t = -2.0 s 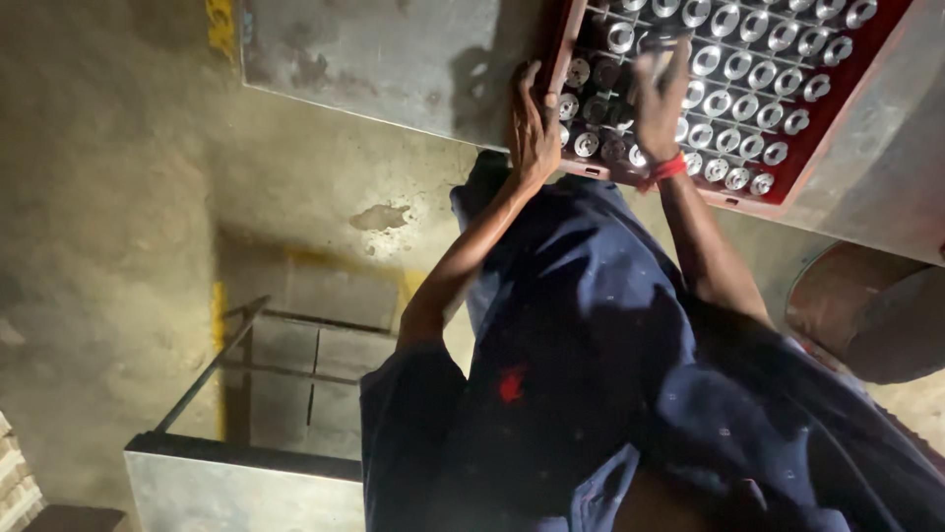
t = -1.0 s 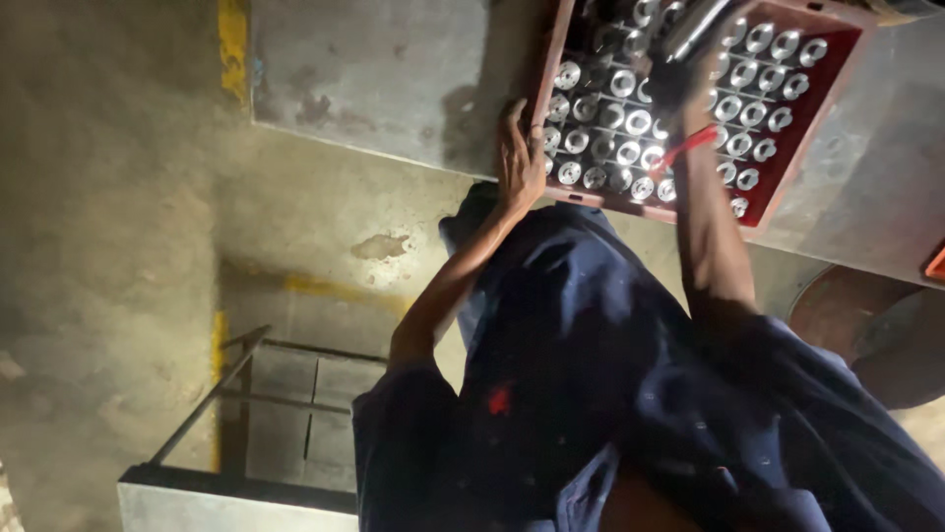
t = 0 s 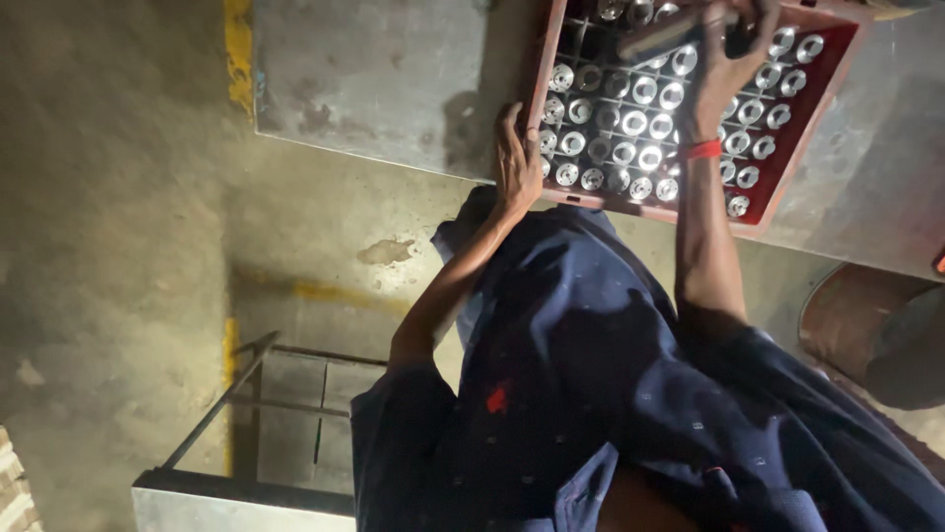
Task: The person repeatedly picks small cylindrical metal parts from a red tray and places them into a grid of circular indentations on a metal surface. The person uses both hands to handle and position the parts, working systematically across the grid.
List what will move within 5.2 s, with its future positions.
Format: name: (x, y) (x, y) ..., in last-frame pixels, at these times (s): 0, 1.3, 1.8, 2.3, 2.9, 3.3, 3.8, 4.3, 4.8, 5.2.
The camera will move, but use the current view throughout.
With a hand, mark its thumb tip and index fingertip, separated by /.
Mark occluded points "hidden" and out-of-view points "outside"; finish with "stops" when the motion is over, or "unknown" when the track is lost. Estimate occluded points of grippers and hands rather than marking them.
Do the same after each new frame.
shiny metal cylinder: (660, 37) (607, 51) stops
shiny metal cylinder: (589, 78) (639, 105) (596, 88) stops
shiny metal cylinder: (580, 111) (580, 111) (594, 115) (634, 152) (588, 119) stops
shiny metal cylinder: (573, 143) (573, 143) (573, 143) (573, 143) (592, 149) (646, 158) (585, 149) stops
shiny metal cylinder: hidden hidden hidden hidden hidden hidden hidden (682, 21) (686, 57) (689, 84)
left hand: (533, 122)/(517, 95) (535, 125)/(518, 98) (536, 125)/(520, 100) (538, 126)/(524, 101) (541, 128)/(524, 102) (537, 132)/(521, 106) (534, 134)/(514, 112) (545, 124)/(510, 108) (557, 119)/(522, 105) (542, 131)/(521, 109)
right hand: outside (633, 86)/(655, 65) (573, 101)/(610, 81) (630, 128)/(651, 110) (583, 157)/(601, 128) (691, 131)/(699, 116) (599, 198)/(595, 175) (678, 30)/(694, 1) unknown

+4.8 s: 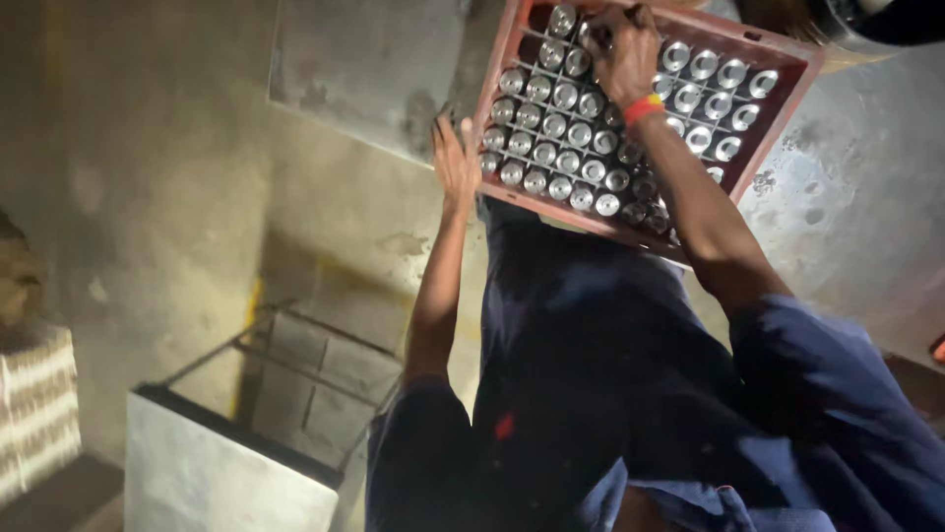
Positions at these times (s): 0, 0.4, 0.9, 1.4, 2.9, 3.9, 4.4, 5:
shiny metal cylinder: (592, 63) (595, 90) (575, 25) (575, 25) hidden hidden hidden hidden
shiny metal cylinder: (577, 62) (577, 62) (577, 62) (577, 62) (577, 62) (609, 102) (574, 68) (574, 68)
shiny metal cylinder: (565, 96) (565, 96) (565, 96) (565, 96) (565, 96) (565, 96) (570, 104) (578, 133)
shiny metal cylinder: hidden (598, 33) (598, 33) (624, 39) (602, 87) hidden hidden hidden
left hand: (468, 107)/(447, 92) (471, 122)/(459, 100) (476, 128)/(465, 105) (467, 124)/(456, 105) (471, 129)/(463, 110) stops

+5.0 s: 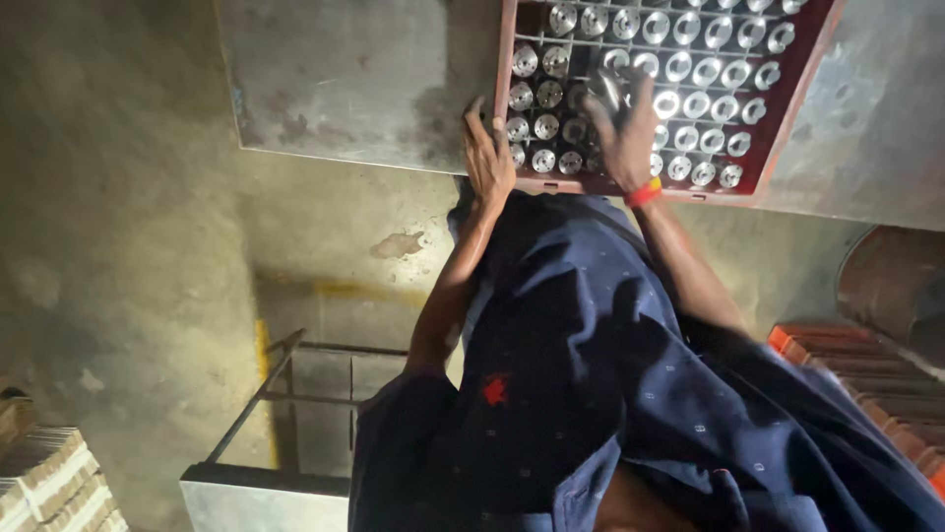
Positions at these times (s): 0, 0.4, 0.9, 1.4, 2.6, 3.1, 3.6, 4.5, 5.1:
shiny metal cylinder: (610, 92) (583, 67) stops
shiny metal cylinder: (585, 97) (587, 97) (629, 133) (579, 101) stops
shiny metal cylinder: (616, 62) (616, 62) (616, 62) (616, 62) (616, 62) (696, 97) (611, 70) stops
shiny metal cylinder: hidden hidden hidden hidden (600, 135) (600, 135) hidden hidden (635, 139)
right hand: (601, 97)/(622, 63) (579, 113)/(583, 88) (642, 110)/(654, 86) (583, 145)/(581, 126) (615, 77)/(621, 52) (691, 75)/(726, 48) (621, 122)/(619, 98) (611, 154)/(632, 121) (632, 148)/(646, 135)

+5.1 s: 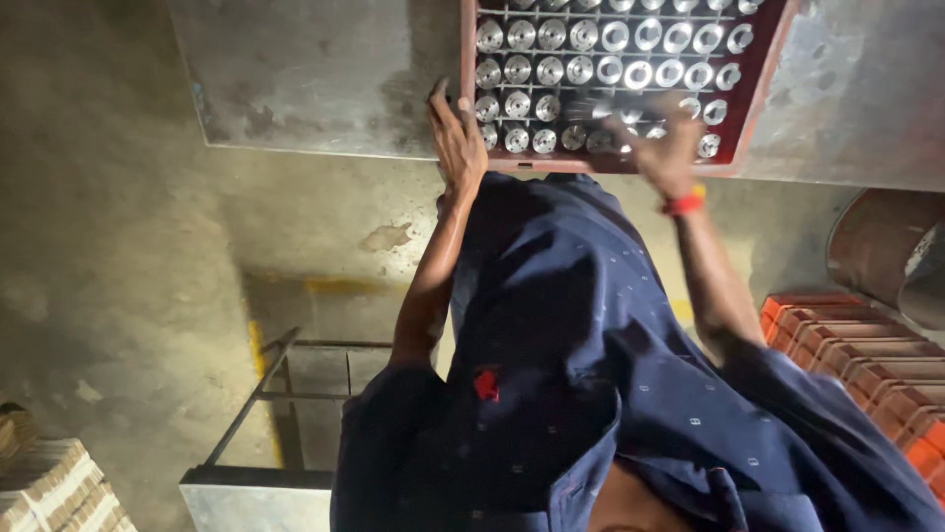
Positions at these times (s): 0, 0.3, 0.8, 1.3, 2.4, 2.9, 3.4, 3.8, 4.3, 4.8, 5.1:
shiny metal cylinder: (613, 106) (630, 121) (604, 115) (576, 108) stops
shiny metal cylinder: hidden hidden hidden hidden outside (679, 43) (630, 7) outside stops
shiny metal cylinder: hidden hidden hidden (616, 38) (616, 38) (616, 38) (616, 38) (621, 40) (678, 68) (611, 39) (611, 39)
shiny metal cylinder: hidden hidden hidden (610, 73) (610, 73) (610, 73) (610, 73) (610, 73) (610, 73) (614, 77) (646, 79)
right hand: (610, 117)/(624, 102) (617, 117)/(643, 93) (604, 123)/(603, 89) outside outside (669, 11)/outside (640, 55)/(653, 7) (614, 44)/(626, 25) (721, 36)/(682, 28) (615, 98)/(617, 72) (642, 87)/(652, 73)

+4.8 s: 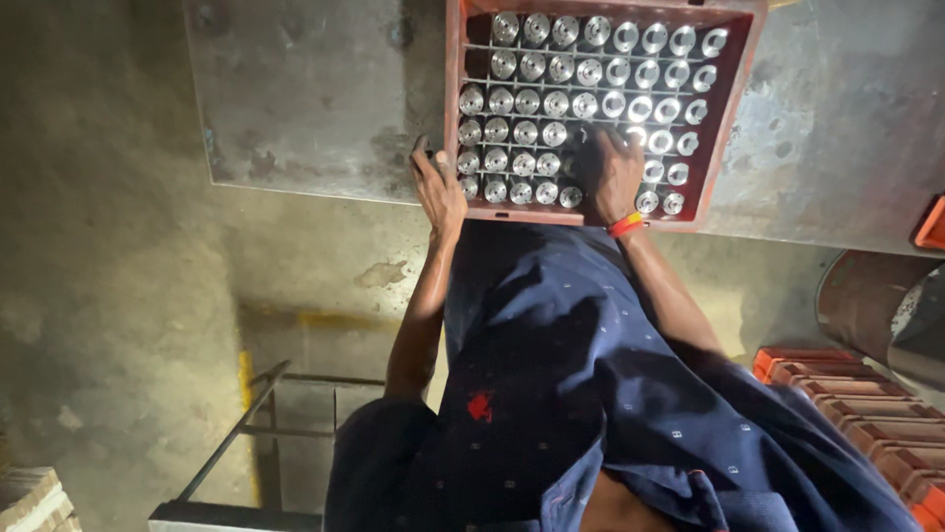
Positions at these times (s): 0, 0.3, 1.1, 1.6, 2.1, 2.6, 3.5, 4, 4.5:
shiny metal cylinder: (588, 136) (614, 139) (585, 145) (579, 134) (579, 134) (579, 134) hidden hidden hidden
shiny metal cylinder: (576, 165) (576, 165) (580, 166) (582, 166) (640, 168) (582, 165) hidden hidden hidden
shiny metal cylinder: (625, 37) (625, 37) hidden hidden hidden hidden hidden hidden (703, 99)
left hand: (441, 150)/(424, 135) (442, 151)/(424, 136) (440, 152)/(423, 137) (441, 150)/(424, 135) (441, 151)/(425, 136) (444, 155)/(429, 140) (468, 155)/(435, 140) (442, 142)/(413, 132) (436, 136)/(416, 127)
right hand: (590, 153)/(592, 131) (613, 146)/(621, 134) (596, 182)/(597, 157) (582, 175)/(586, 162) (651, 160)/(646, 144) (584, 218)/(577, 192) (565, 191)/(582, 187) unknown

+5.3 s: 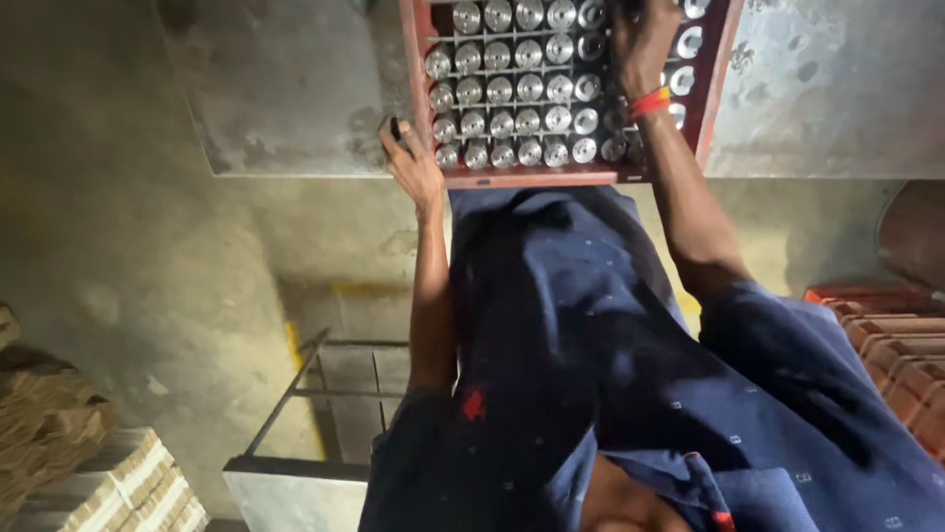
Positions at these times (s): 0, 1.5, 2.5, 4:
shiny metal cylinder: (585, 121) (585, 121) (585, 121) (619, 114)

